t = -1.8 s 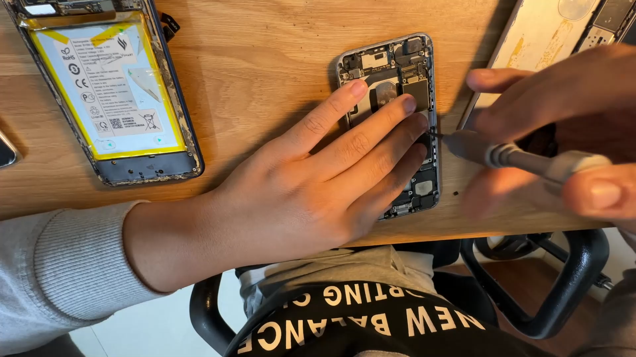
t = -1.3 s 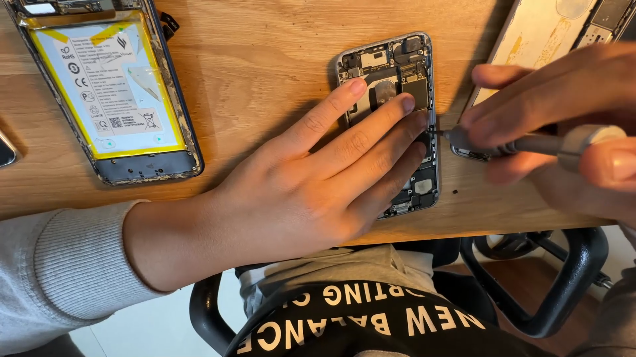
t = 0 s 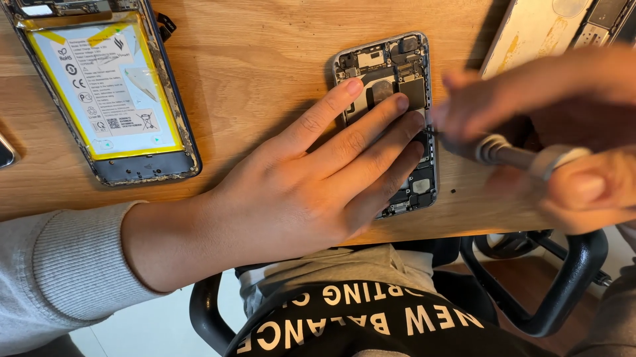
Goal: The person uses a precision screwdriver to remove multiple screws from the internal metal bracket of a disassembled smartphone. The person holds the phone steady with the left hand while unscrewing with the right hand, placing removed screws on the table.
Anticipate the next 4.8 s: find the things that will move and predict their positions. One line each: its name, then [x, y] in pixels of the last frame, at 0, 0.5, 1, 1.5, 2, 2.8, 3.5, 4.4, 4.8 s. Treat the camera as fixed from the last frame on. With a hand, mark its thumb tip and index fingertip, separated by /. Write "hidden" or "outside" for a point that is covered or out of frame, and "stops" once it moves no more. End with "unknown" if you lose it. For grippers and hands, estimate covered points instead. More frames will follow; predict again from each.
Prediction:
silver precision screwdriver: [509, 155] [512, 161] [521, 142] [542, 132] [530, 3] [443, 41] [436, 35] [395, 33] [398, 42]
left hand: [396, 178]/[421, 140] [399, 178]/[427, 135] [393, 177]/[422, 142] [390, 177]/[420, 142] [381, 197]/[403, 165] [380, 189]/[393, 165] [383, 192]/[393, 167] [380, 194]/[393, 174] [383, 192]/[392, 173]
right hand: [550, 182]/[459, 125] [574, 196]/[460, 151] [558, 151]/[467, 137] [612, 115]/[492, 148] [443, 48]/[464, 23] [540, 26]/[511, 26] [441, 48]/[417, 34] [381, 80]/outside [383, 76]/[410, 9]

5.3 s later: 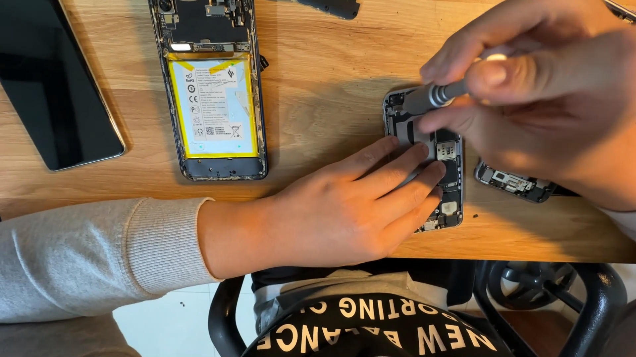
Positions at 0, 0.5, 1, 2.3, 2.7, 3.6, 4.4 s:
silver precision screwdriver: [449, 91] [449, 98] [448, 86] [452, 87] [450, 86] [454, 89] [538, 83]
left hand: [423, 208]/[430, 194] [421, 207]/[436, 191] [423, 208]/[435, 191] [422, 207]/[432, 193] [420, 206]/[432, 191] [417, 207]/[429, 192] [422, 165]/[417, 163]
right hand: [424, 115]/[457, 80] [437, 109]/[454, 82] [435, 106]/[482, 53] [456, 90]/[462, 65] [476, 123]/[478, 69] [453, 110]/[475, 79] [516, 110]/[491, 89]

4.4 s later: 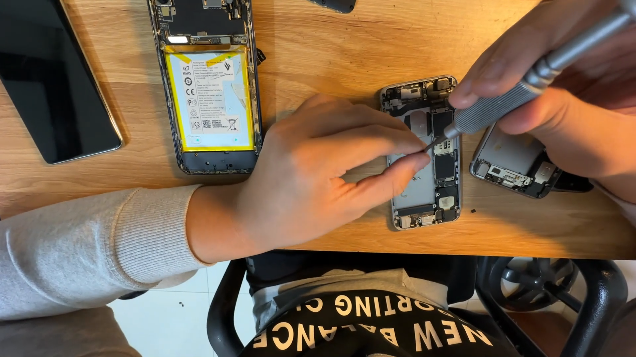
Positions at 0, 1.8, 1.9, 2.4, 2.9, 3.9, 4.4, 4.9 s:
silver precision screwdriver: [537, 77] hidden [463, 92] [467, 69] [461, 86] [462, 63] [466, 64] [448, 74]
left hand: [421, 159]/[416, 157] [423, 231]/[387, 241] [421, 230]/[387, 240] [425, 228]/[387, 235] stops

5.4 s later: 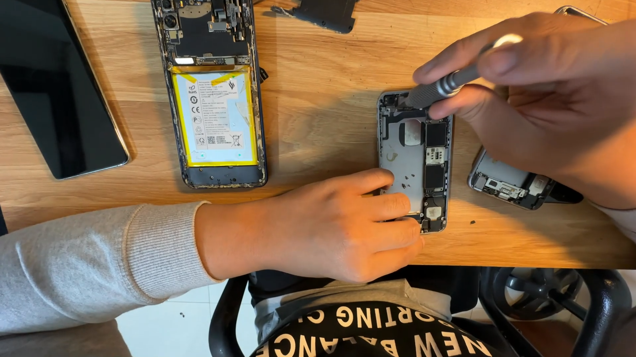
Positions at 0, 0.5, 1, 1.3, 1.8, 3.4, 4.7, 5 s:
silver precision screwdriver: [457, 78] [534, 115] [501, 77] [488, 83] [482, 91] [476, 90] [545, 75] [533, 77]
left hand: [423, 239]/[393, 244] [421, 176]/[403, 151] [419, 196]/[414, 180] [418, 252]/[394, 252] [415, 248]/[385, 250] [419, 246]/[389, 247] [414, 241]/[386, 247] [414, 242]/[386, 247]
right hand: [483, 63]/[436, 77] [488, 153]/[490, 113] [480, 88]/[537, 49] [475, 92]/[515, 59] [470, 108]/[514, 78] [508, 87]/[495, 91] [481, 105]/[496, 76] [469, 98]/[487, 76]

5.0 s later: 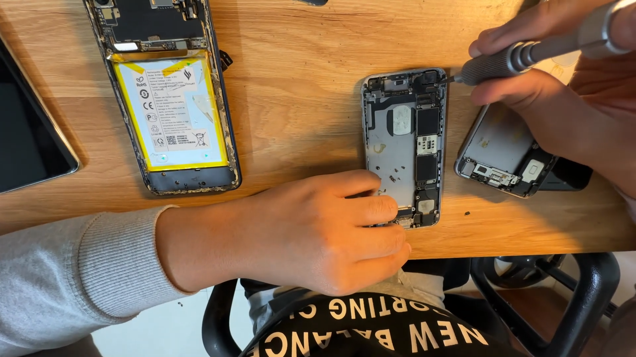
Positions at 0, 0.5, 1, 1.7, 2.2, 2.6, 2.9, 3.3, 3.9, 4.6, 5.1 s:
silver precision screwdriver: [537, 52] [535, 68] [526, 50] [524, 60] [520, 56] [525, 48] [525, 43] [524, 50] [558, 58] [556, 64] [528, 101]
left hand: [410, 243]/[380, 248] [410, 243]/[374, 250] [413, 239]/[376, 247] [413, 242]/[377, 247] [412, 241]/[377, 246] [413, 240]/[375, 248] [414, 240]/[379, 247] [413, 241]/[374, 247] [413, 178]/[412, 155] [405, 162]/[398, 155] [409, 166]/[405, 159]
right hand: [465, 77]/[486, 52] [475, 98]/[514, 63] [479, 71]/[494, 50] [462, 93]/[486, 69] [475, 89]/[501, 51] [480, 68]/[500, 78] [476, 67]/[512, 57] [471, 62]/[484, 91] [506, 98]/[502, 73] [511, 109]/[485, 79] [472, 142]/[445, 119]

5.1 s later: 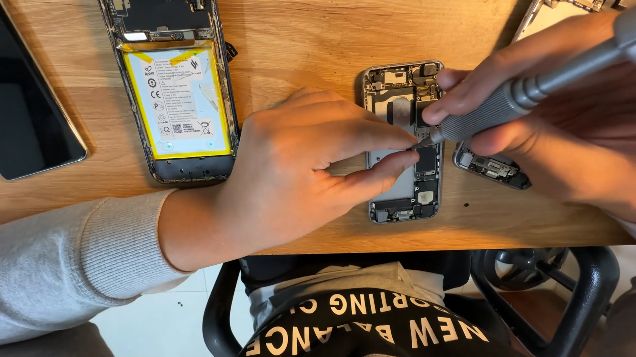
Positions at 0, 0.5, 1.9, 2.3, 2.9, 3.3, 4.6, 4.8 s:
silver precision screwdriver: [527, 92] [498, 40] [470, 29] [466, 37] [462, 48] [458, 56] [474, 35] [478, 40]
opened silver phone with logic board: [403, 142] [406, 140] [403, 142] [400, 142] [397, 127] [402, 139] stops
empty gray phone housing: [494, 164] [494, 164] [494, 164] [522, 117] [558, 129] [550, 92] stops
left hand: [411, 157]/[407, 149] [411, 175]/[401, 184] [412, 195]/[397, 193] [444, 212]/[449, 144] [478, 212]/[508, 148] [422, 236]/[379, 217] [397, 231]/[346, 224] [396, 227]/[344, 224]
right hand: [472, 133]/[446, 112] [447, 63]/[553, 12] [456, 53]/[515, 8] unknown

